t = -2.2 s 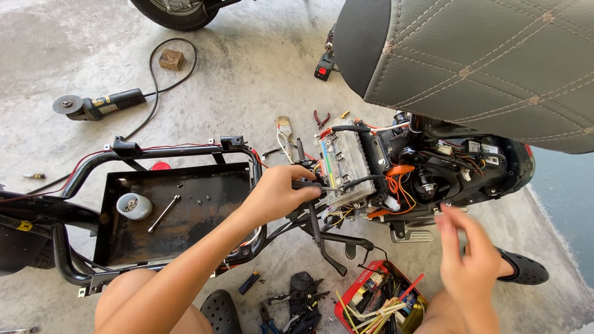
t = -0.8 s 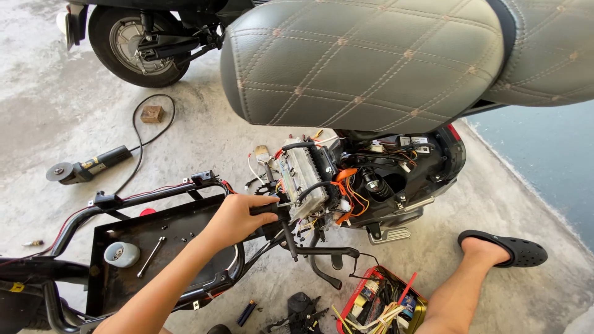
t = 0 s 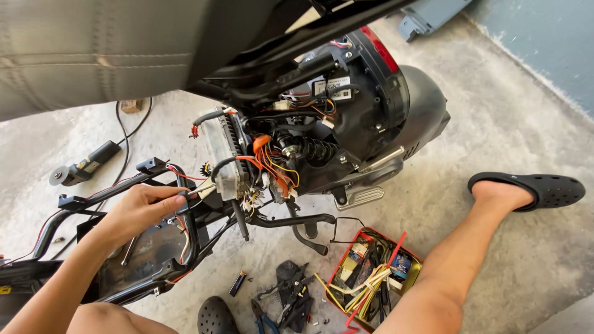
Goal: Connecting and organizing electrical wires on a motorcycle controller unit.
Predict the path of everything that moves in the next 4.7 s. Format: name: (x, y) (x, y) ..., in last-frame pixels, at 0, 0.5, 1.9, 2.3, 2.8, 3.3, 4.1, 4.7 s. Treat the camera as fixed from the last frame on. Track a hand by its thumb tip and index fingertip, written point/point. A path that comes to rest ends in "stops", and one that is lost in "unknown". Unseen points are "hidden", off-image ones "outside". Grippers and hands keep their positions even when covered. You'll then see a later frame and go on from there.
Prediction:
black-handled screwdriver: (183, 195) (184, 206) (189, 183) (198, 174) (193, 185) (168, 193) (164, 228) (152, 242)
red-handled scissors: hidden outside (293, 333) (291, 333) hidden hidden hidden hidden
black-sleeved cable with orange wire: (227, 161) (227, 161) (227, 161) (227, 161) (227, 161) (227, 161) (227, 161) (242, 154)
left hand: (183, 199)/(190, 195) (181, 205)/(195, 211) (199, 191)/(199, 177) (199, 179)/(203, 165) (199, 192)/(207, 178) (178, 198)/(177, 190) (151, 221)/(155, 223) (226, 168)/(228, 159)
right hand: (544, 178)/(531, 163) (541, 176)/(525, 157) (525, 165)/(512, 152) (532, 164)/(522, 152) (540, 166)/(531, 149) (532, 170)/(521, 157) (332, 276)/(330, 267) (273, 292)/(270, 285)

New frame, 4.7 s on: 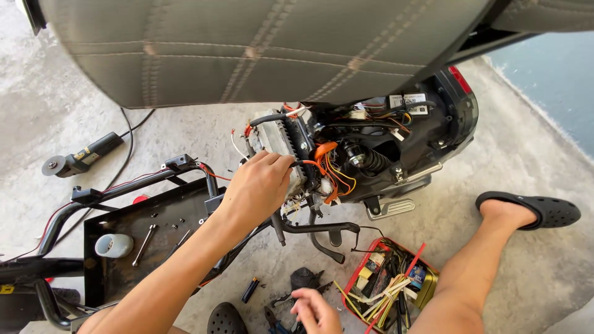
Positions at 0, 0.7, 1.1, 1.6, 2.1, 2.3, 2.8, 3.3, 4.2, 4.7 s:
dark blue lighter: (250, 290) (250, 290) (250, 290) (250, 290) (250, 290) (250, 290) (250, 290) (250, 290) (259, 290) (288, 207)
black-sleeved cable with orange wire: (297, 162) (301, 164) (295, 173) (304, 168) (310, 162) (310, 164) (315, 167) (283, 175) stops
left hand: (288, 174)/(290, 166) (301, 167)/(307, 161) (302, 169)/(309, 167) (309, 165)/(309, 162) (305, 162)/(304, 156) (303, 165)/(307, 159) (313, 169)/(312, 165) (297, 275)/(298, 268) (269, 294)/(260, 282) (296, 181)/(308, 213)
right hand: (300, 304)/(295, 295) (308, 215)/(312, 194) (310, 192)/(304, 181) (308, 195)/(310, 179) (333, 210)/(339, 202) (343, 211)/(349, 201) (427, 262)/(436, 253) (417, 303)/(426, 291) (396, 315)/(403, 302) (349, 311)/(351, 296)

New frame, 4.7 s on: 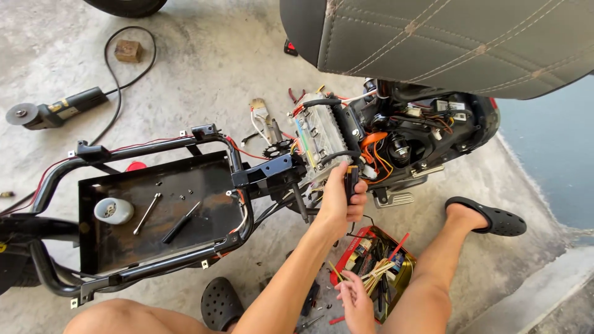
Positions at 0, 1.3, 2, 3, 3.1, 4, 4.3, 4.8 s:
dark blue lighter: (352, 182) (348, 178) (345, 176) (314, 180) (321, 176) (330, 165) (328, 162) (331, 139)
left hand: (344, 162)/(353, 191) (335, 166)/(350, 182) (331, 165)/(348, 183) (313, 166)/(307, 193) (320, 168)/(315, 189) (323, 155)/(325, 180) (320, 153)/(321, 177) (334, 150)/(322, 128)
right hand: (343, 286)/(344, 273) (344, 295)/(343, 285) (344, 295)/(343, 286) (332, 301)/(331, 289) (328, 300)/(328, 288) (333, 303)/(331, 290) (333, 301)/(332, 289) (331, 306)/(329, 293)

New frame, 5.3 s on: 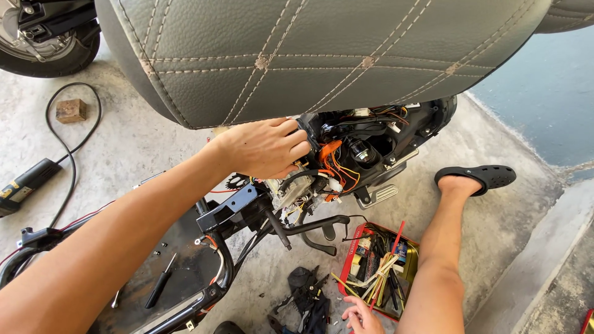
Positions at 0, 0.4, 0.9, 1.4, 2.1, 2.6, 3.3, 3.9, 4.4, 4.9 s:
dark blue lighter: (282, 167) (279, 171) (276, 176) (271, 182) (243, 139) (244, 131) hidden hidden hidden hidden
left hand: (298, 170)/(294, 149) (291, 172)/(290, 153) (275, 180)/(277, 153) (269, 191)/(261, 169) (235, 130)/(242, 151) (232, 125)/(243, 144) (237, 120)/(242, 144) (242, 130)/(238, 132) (244, 131)/(243, 134) (247, 123)/(247, 122)
right hand: (350, 312)/(346, 299) (352, 314)/(346, 300) (353, 312)/(347, 297) (352, 309)/(347, 295) (486, 165)/(472, 155) (481, 165)/(466, 161) (480, 167)/(464, 161) (480, 166)/(464, 159) (477, 166)/(460, 159) (476, 167)/(459, 160)

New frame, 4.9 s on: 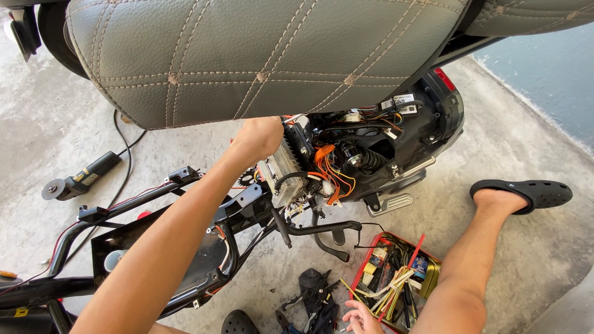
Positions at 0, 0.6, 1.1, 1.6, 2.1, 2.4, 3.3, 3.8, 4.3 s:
left hand: (268, 128)/(269, 128) (243, 144)/(239, 137) (244, 140)/(247, 128) (253, 135)/(253, 123) (250, 119)/(251, 106) (234, 113)/(238, 102) (275, 289)/(267, 284) (300, 310)/(296, 311) (233, 153)/(244, 148)
right hand: (536, 186)/(516, 176) (545, 187)/(527, 174) (542, 185)/(524, 174) (538, 190)/(518, 184) (541, 190)/(521, 183) (539, 187)/(520, 180) (543, 192)/(525, 170) (484, 206)/(473, 192) (347, 265)/(338, 251)

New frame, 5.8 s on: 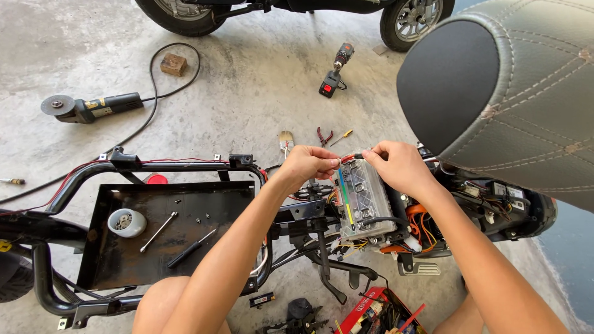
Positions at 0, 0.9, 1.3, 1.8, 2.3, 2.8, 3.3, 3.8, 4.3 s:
left hand: (337, 161)/(339, 161) (337, 160)/(337, 158) (340, 161)/(340, 158) (341, 160)/(337, 156) (340, 162)/(344, 157) (341, 162)/(345, 156) (342, 164)/(339, 158) (344, 161)/(340, 156) (327, 170)/(328, 148)
right hand: (365, 153)/(374, 157) (359, 156)/(370, 159) (360, 154)/(371, 158) (361, 155)/(360, 146) (370, 156)/(358, 147) (364, 155)/(353, 150) (353, 158)/(348, 155) (355, 154)/(349, 152) (361, 156)/(355, 155)

